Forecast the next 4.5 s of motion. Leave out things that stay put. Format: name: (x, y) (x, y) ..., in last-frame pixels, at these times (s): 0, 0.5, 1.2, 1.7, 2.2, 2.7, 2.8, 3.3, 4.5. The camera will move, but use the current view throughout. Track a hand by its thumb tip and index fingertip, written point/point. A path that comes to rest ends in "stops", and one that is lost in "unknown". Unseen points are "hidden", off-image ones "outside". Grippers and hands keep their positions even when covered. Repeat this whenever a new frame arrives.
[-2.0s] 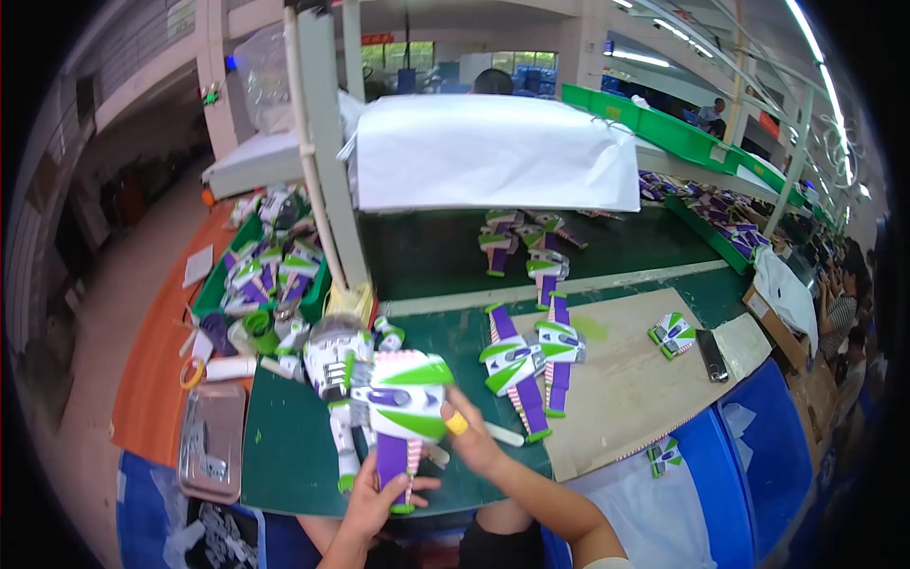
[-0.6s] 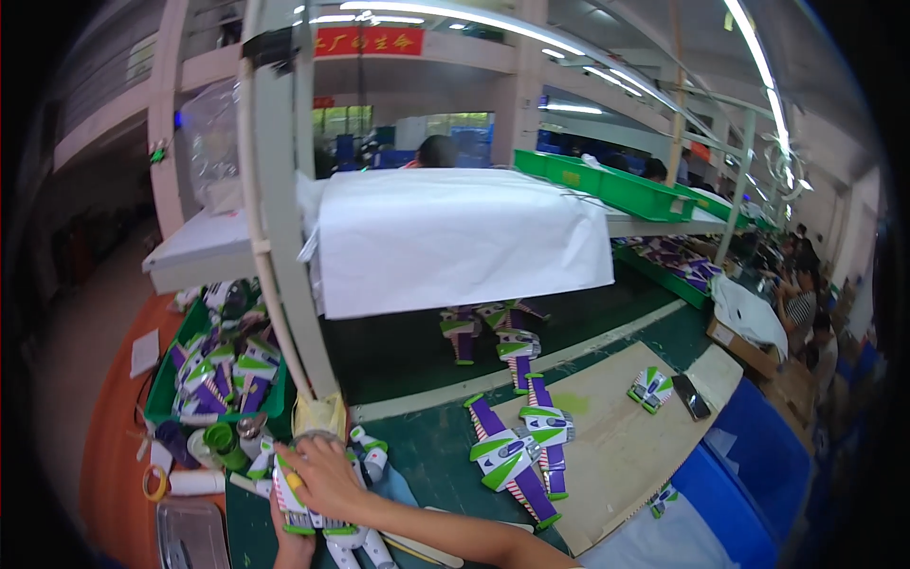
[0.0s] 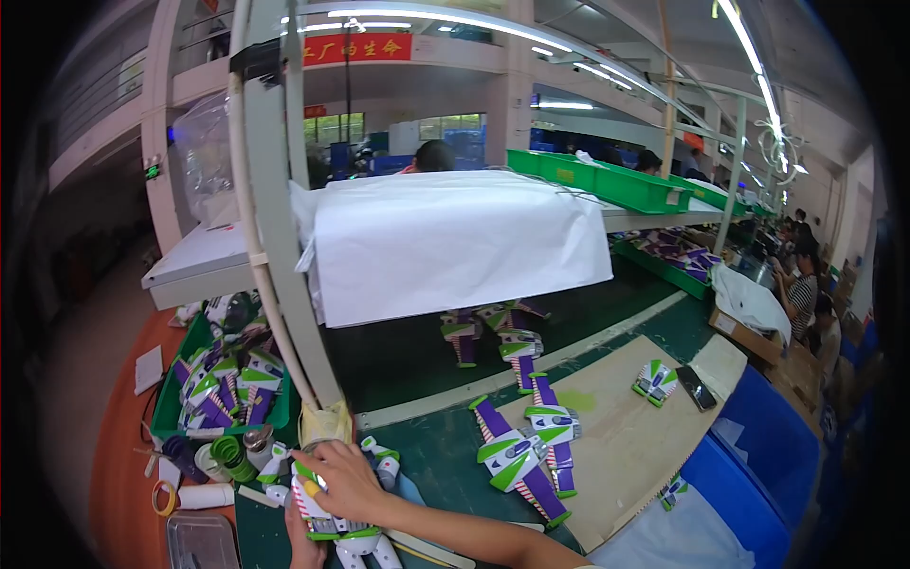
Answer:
white, green and purple toy wing pack: (327, 498) (324, 495) (329, 490) (326, 479) (332, 477) (330, 485) (333, 477) (520, 561) (680, 497)
left hand: (293, 497)/(302, 480) (307, 492)/(305, 482) (308, 494)/(304, 482) (294, 491)/(301, 478) (270, 483)/(268, 460) (310, 494)/(299, 471) (304, 494)/(282, 476) outside (530, 517)/(518, 509)
right hand: (306, 481)/(294, 452) (318, 489)/(306, 452) (312, 473)/(303, 452) (313, 463)/(310, 446) (314, 464)/(308, 446) (369, 461)/(362, 438) (367, 466)/(367, 443) outside/(546, 524) (688, 494)/(714, 492)

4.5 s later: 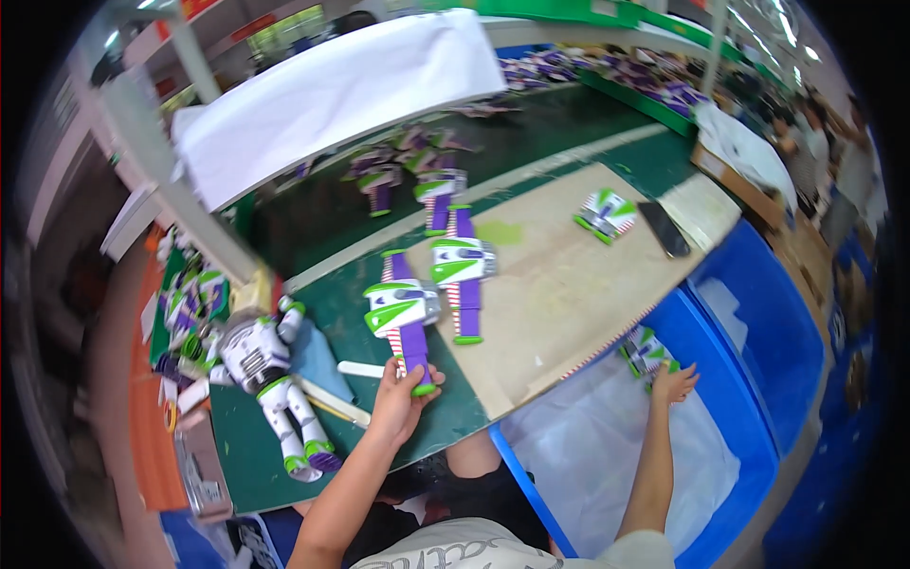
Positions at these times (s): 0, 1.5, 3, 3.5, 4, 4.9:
white, green and purple toy wing pack: (654, 363) hidden hidden hidden (646, 393) (646, 393)
white, green and purple toy wing pack: (402, 306) (301, 433) (269, 346) (269, 344) (265, 340) (267, 337)
left hand: (420, 370)/(414, 360) (238, 460)/(251, 438) (250, 464)/(241, 449) (244, 361)/(257, 357) (252, 365)/(254, 360) (225, 366)/(213, 345)
right hand: (664, 361)/(695, 365) (287, 462)/(266, 424) (235, 345)/(221, 325) (236, 335)/(226, 319) (230, 327)/(229, 310) (279, 272)/(283, 264)

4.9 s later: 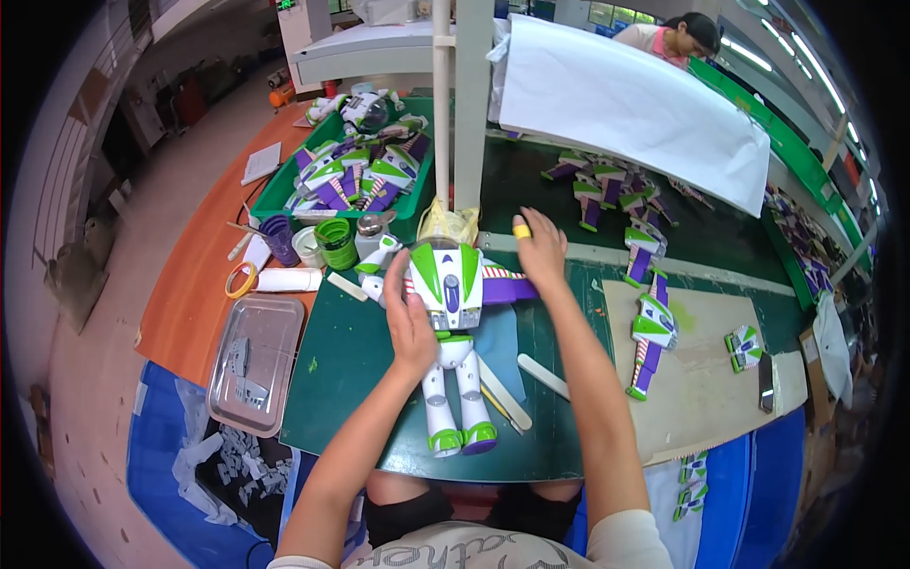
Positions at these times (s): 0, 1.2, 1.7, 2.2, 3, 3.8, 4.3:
white, green and purple toy wing pack: (446, 282) (460, 365) (491, 384) (494, 390) (497, 378) (577, 436) (691, 526)
white flat nail file: (546, 377) (562, 377) (542, 436) (544, 436) (536, 424) (566, 350) (566, 350)
left hand: (412, 295)/(398, 259) (462, 412)/(430, 369) (490, 437)/(459, 382) (495, 440)/(465, 384) (492, 438)/(459, 382) (558, 506)/(561, 445) (619, 382)/(609, 371)
right hand: (507, 230)/(506, 223) (545, 372)/(548, 344) (508, 449)/(473, 429) (511, 449)/(480, 423) (511, 442)/(479, 409) (544, 495)/(602, 430) (674, 516)/(683, 547)

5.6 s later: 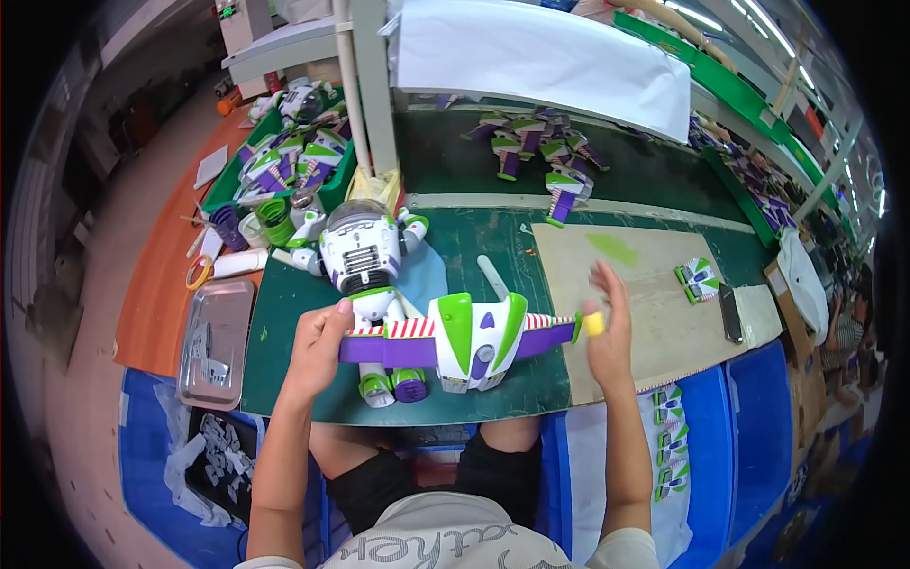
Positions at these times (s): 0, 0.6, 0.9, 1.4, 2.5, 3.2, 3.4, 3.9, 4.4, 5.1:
white, green and purple toy wing pack: (476, 340) (442, 288) (371, 356) (355, 290) (373, 244) (361, 247) (361, 248) (362, 244) (362, 240) (354, 241)
left hand: (350, 301)/(344, 345) (304, 336)/(361, 313) (308, 306)/(342, 317) (306, 308)/(324, 299) (258, 263)/(280, 249) (304, 272)/(308, 264) (331, 263)/(334, 259) (329, 265)/(330, 258) (234, 228)/(253, 211) (318, 245)/(318, 232)
right hand: (572, 309)/(585, 273) (414, 308)/(426, 279) (353, 391)/(341, 326) (342, 289)/(343, 236) (356, 212)/(358, 197) (356, 210)/(364, 194) (349, 214)/(359, 195) (345, 216)/(356, 196) (349, 215)/(361, 195) (393, 218)/(389, 206)

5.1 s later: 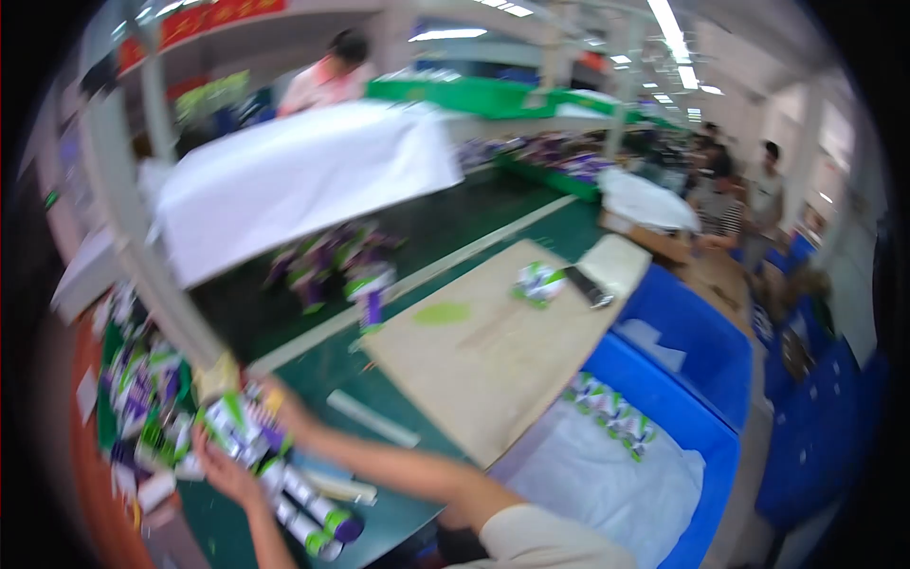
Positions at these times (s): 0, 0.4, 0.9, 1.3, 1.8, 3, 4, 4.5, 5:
white, green and purple toy wing pack: (239, 427) (239, 436) (618, 422) (659, 457) (666, 453) stops
white, green and purple toy wing pack: (370, 280) (370, 280) (370, 280) (370, 280) (370, 280) (373, 290) (474, 358) (476, 372) (476, 372)
white, green and purple toy wing pack: hidden hidden hidden hidden (333, 261) (326, 262) (400, 393) (395, 402) (395, 402)
white, green and purple toy wing pack: hidden hidden hidden hidden hidden (366, 258) (434, 323) stops
white, green and purple toy wing pack: hidden hidden hidden hidden hidden hidden (357, 225) (349, 238) (344, 247)
white, green and purple toy wing pack: hidden hidden hidden hidden hidden hidden (385, 221) (377, 230) (372, 236)
left hand: (212, 444)/(207, 431) (212, 464)/(209, 442) (442, 476)/(436, 451) (428, 467)/(422, 449) (349, 347)/(334, 335) (340, 277)/(342, 280) (356, 348)/(347, 355) (287, 288)/(271, 272) (323, 247)/(324, 251)
right hand: (258, 392)/(250, 382) (251, 459)/(261, 408) (594, 447)/(638, 421) (644, 466)/(676, 466) (581, 357)/(587, 337) (381, 261)/(378, 262) (453, 298)/(450, 304) (392, 247)/(397, 232) (384, 243)/(382, 246)

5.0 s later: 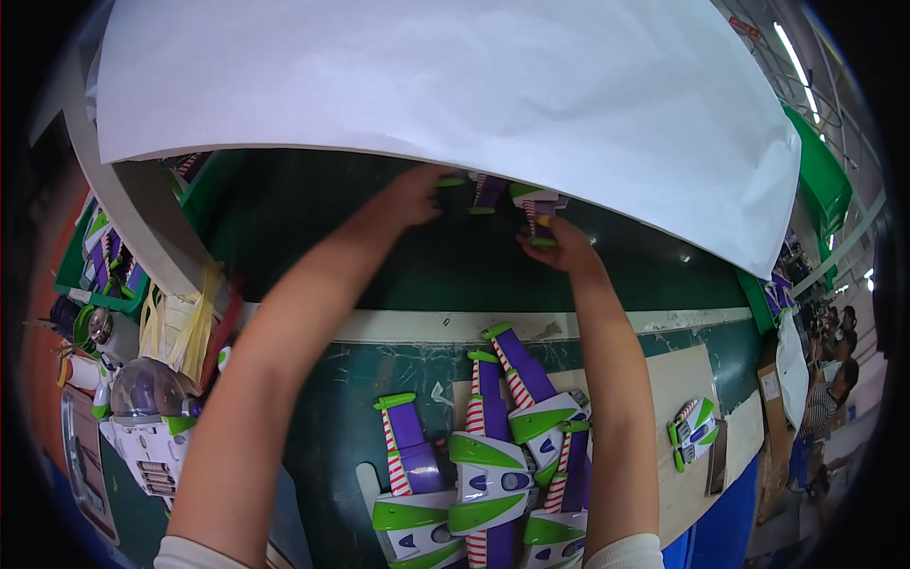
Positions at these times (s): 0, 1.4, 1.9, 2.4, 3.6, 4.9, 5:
white, green and purple toy wing pack: (452, 182) (399, 419) stops
white, green and purple toy wing pack: (488, 189) outside hidden hidden (121, 480) (119, 483) (109, 498)
white, green and purple toy wing pack: (537, 201) (629, 430) stops
left hand: (455, 169)/(454, 174) outside unknown
right hand: (545, 218)/(538, 218) (621, 563)/(617, 507) outside unknown

